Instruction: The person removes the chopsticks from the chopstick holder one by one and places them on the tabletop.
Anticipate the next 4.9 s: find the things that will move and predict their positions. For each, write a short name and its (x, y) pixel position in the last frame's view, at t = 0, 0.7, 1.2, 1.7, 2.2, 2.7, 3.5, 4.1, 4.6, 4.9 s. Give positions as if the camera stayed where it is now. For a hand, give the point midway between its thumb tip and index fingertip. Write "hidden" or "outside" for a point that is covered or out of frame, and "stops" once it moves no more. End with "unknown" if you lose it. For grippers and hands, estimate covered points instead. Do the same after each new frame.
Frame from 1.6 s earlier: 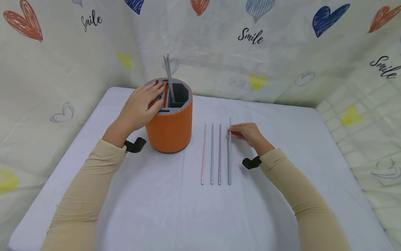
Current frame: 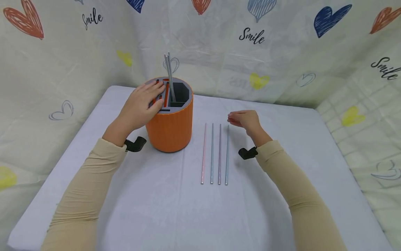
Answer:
pale green chopstick: (171, 76) (171, 76) (171, 76) (171, 76) (171, 76) (171, 77) (178, 69) (191, 58) (219, 45) (238, 62)
right hand: (235, 114) (213, 86) (199, 71) (185, 67) (178, 67) (174, 69) (182, 56) (200, 39) (243, 11) (264, 22)

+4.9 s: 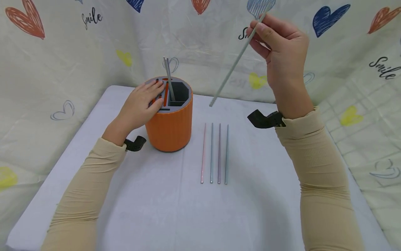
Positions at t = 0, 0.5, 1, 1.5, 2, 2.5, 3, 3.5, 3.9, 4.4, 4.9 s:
pale green chopstick: (237, 61) (251, 107) (244, 133) (239, 147) (238, 150) (235, 152) stops
right hand: (263, 21) (261, 86) (251, 112) (247, 125) (244, 128) (242, 132) (242, 123) (223, 91) (204, 73) (184, 68) (174, 71)

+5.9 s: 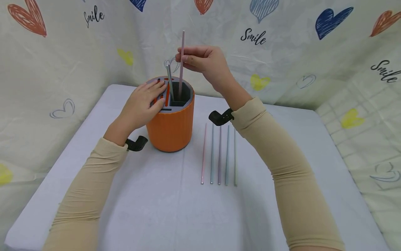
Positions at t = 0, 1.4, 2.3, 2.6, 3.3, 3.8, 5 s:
pink chopstick: (182, 65) (240, 70) (248, 142) (246, 149) (242, 156) stops
right hand: (185, 54) (259, 37) (253, 119) (254, 128) (248, 134) (248, 127) (197, 74)

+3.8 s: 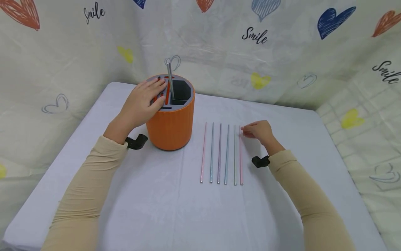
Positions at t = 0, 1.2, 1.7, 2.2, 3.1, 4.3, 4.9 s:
purple chopstick: (171, 78) (171, 78) (171, 78) (171, 78) (193, 60) (258, 98) (254, 142)
right hand: (249, 127) (198, 72) (181, 74) (175, 76) (201, 44) (272, 72) (260, 118)

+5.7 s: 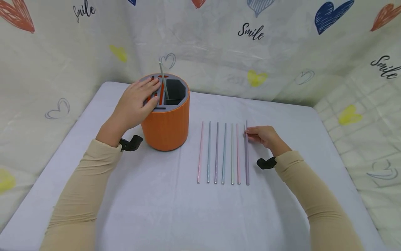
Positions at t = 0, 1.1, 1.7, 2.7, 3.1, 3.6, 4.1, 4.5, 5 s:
pale green chopstick: (164, 81) (164, 81) (163, 80) (212, 42) (248, 65) (266, 110) (265, 143) (260, 151) (256, 155)
right hand: (251, 130) (205, 85) (167, 78) (233, 9) (265, 38) (276, 89) (272, 119) (265, 128) (260, 133)

